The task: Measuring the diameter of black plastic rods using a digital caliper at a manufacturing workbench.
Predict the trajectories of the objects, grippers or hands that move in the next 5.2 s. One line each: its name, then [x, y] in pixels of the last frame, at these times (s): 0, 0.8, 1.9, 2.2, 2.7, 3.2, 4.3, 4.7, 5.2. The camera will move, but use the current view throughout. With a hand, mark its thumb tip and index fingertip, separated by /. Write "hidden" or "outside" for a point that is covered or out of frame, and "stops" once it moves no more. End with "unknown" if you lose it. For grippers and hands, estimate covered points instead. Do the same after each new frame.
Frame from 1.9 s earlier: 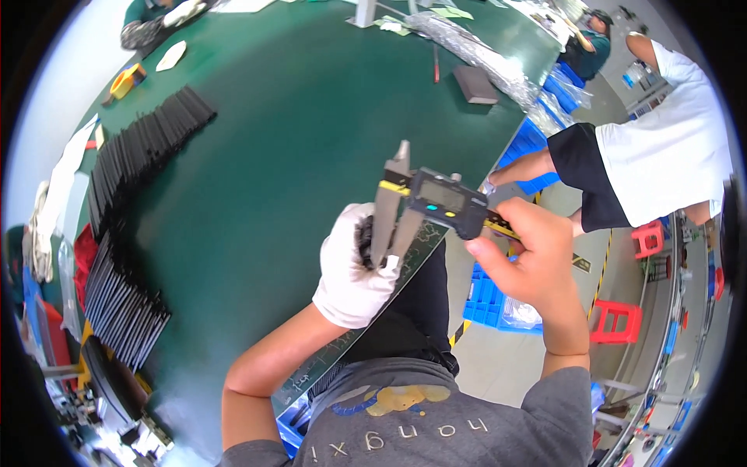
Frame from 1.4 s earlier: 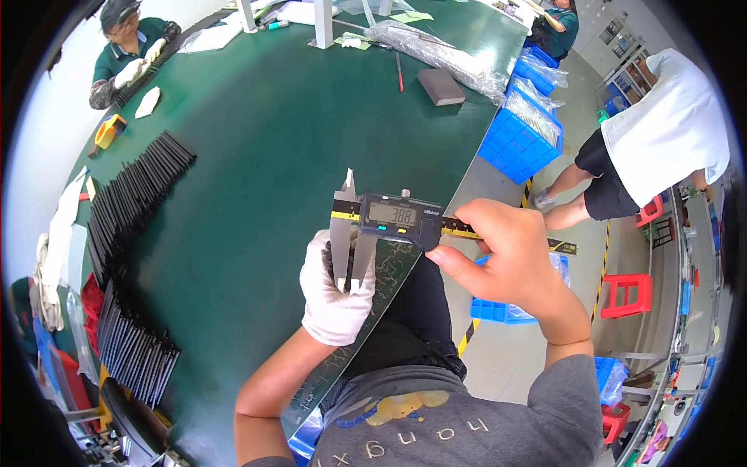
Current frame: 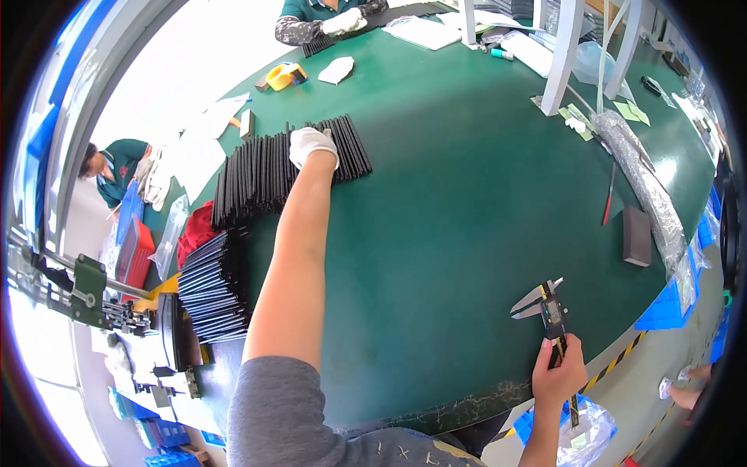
digital caliper: [552, 318] [567, 286] [568, 289] [568, 284] [557, 294] [584, 316] [532, 383] [542, 374] [524, 381]
bundle of black plastic rods: hidden [236, 333] [245, 348] [241, 357] [375, 358] [413, 374] [387, 391] [401, 409] [401, 411]
left hand: [326, 131]/[308, 142] [230, 349]/[229, 333] [247, 351]/[246, 340] [260, 358]/[257, 349] [405, 362]/[383, 360] [441, 382]/[455, 368] [420, 382]/[436, 364] [438, 402]/[443, 396] [439, 408]/[443, 400]
right hand: [547, 341]/[563, 335] [565, 313]/[578, 309] [564, 314]/[578, 310] [565, 311]/[579, 306] [553, 316]/[570, 312] [571, 347]/[589, 333] [532, 415]/[584, 398] [535, 415]/[567, 404] [519, 420]/[552, 407]

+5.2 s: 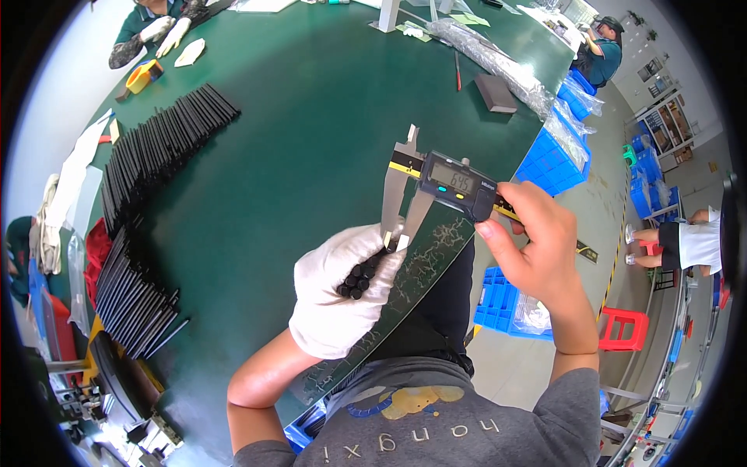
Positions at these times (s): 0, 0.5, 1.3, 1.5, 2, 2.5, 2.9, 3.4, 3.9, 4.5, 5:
digital caliper: [454, 186] [445, 189] [443, 194] [445, 192] [444, 194] [445, 202] [425, 202] [430, 194] [417, 200] [428, 182] [414, 184]
bundle of black plastic rods: [363, 273] [357, 280] [366, 282] [367, 281] [361, 279] [360, 277] [345, 278] [352, 265] [347, 275] [365, 270] [359, 271]
left hand: [397, 255]/[394, 230] [394, 261]/[393, 237] [396, 258]/[406, 235] [398, 257]/[407, 235] [394, 257]/[403, 234] [380, 266]/[390, 231] [378, 253]/[378, 224] [385, 253]/[387, 221] [392, 250]/[393, 230] [399, 249]/[403, 222] [393, 248]/[396, 226]
right hand: [476, 223]/[496, 195] [469, 228]/[496, 205] [467, 229]/[488, 198] [467, 231]/[490, 201] [467, 235]/[487, 205] [462, 246]/[489, 218] [450, 246]/[482, 225] [458, 233]/[478, 203] [449, 236]/[478, 211] [453, 220]/[480, 190] [445, 218]/[478, 192]

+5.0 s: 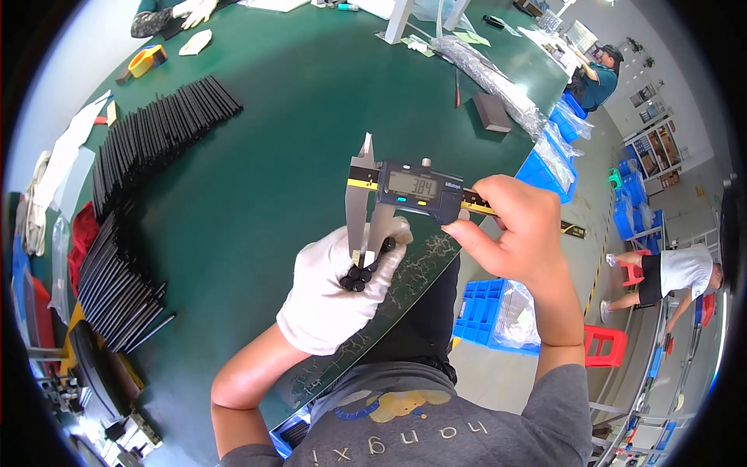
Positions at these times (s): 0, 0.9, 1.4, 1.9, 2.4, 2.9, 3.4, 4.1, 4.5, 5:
digital caliper: [418, 191] [443, 212] [434, 215] [433, 213] [428, 219] [418, 220] [437, 163] [413, 179] stops
bundle of black plastic rods: [361, 272] [361, 268] [350, 267] [345, 262] [343, 264] [340, 268] [377, 258] [384, 281] stops
left hand: [395, 251]/[400, 230] [386, 260]/[383, 218] [372, 254]/[370, 210] [371, 251]/[368, 210] [367, 250]/[363, 207] [377, 233]/[366, 213] [407, 276]/[416, 259] [406, 310]/[420, 295] [406, 311]/[422, 294] [406, 307]/[422, 286]
right hand: [445, 226]/[478, 204] [457, 252]/[481, 229] [448, 260]/[478, 246] [448, 262]/[482, 250] [444, 265]/[477, 247] [439, 263]/[478, 257] [463, 203]/[480, 178] [435, 209]/[448, 174] [433, 208]/[451, 172] [431, 204]/[452, 171]

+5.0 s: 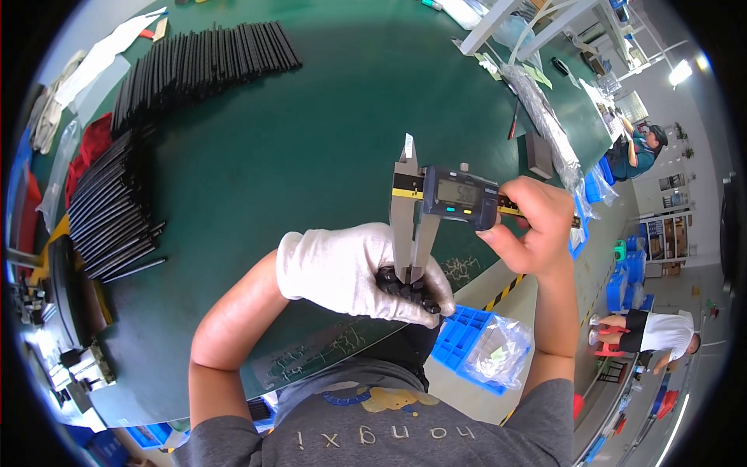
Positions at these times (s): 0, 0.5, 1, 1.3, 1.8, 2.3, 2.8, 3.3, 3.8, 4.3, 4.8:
digital caliper: [460, 198] [458, 200] [468, 207] [459, 210] [474, 195] [476, 199] [454, 204] [495, 220] [549, 254] [500, 204] [508, 197]
bundle of black plastic rods: [406, 290] [400, 282] [406, 285] [404, 290] [410, 264] [414, 246] [397, 245] [344, 221] [456, 250] [420, 259] [413, 232]
left hand: [422, 325]/[443, 309] [424, 316]/[436, 301] [428, 316]/[438, 303] [425, 323]/[438, 308] [435, 295]/[444, 283] [441, 256]/[445, 238] [426, 256]/[432, 237] [352, 159]/[359, 177] [396, 209]/[406, 219] [395, 274]/[384, 245] [443, 241]/[446, 227]
right hand: [470, 230]/[499, 205] [476, 237]/[499, 213] [480, 244]/[506, 224] [476, 244]/[510, 229] [488, 239]/[508, 221] [490, 247]/[519, 233] [475, 251]/[512, 249] [488, 251]/[478, 251] [489, 242]/[493, 242] [449, 235]/[461, 242] [501, 244]/[517, 228]

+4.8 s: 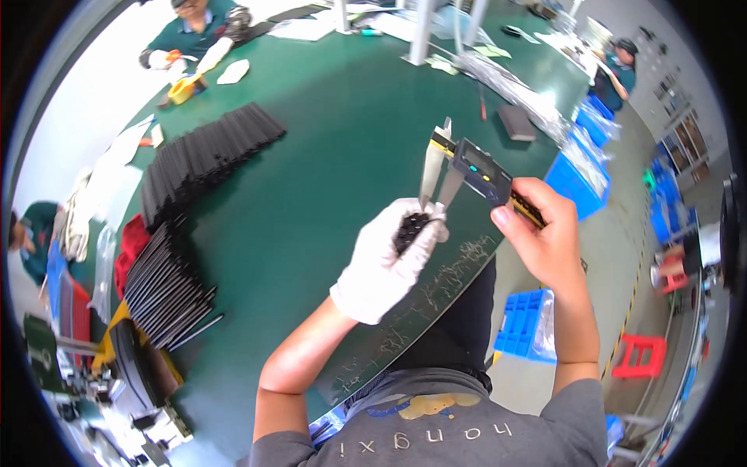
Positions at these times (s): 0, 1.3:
digital caliper: [480, 174] [482, 205]
bundle of black plastic rods: [410, 232] [412, 263]
left hand: [436, 231]/[436, 220] [442, 257]/[450, 246]
right hand: [489, 215]/[502, 197] [503, 239]/[521, 219]

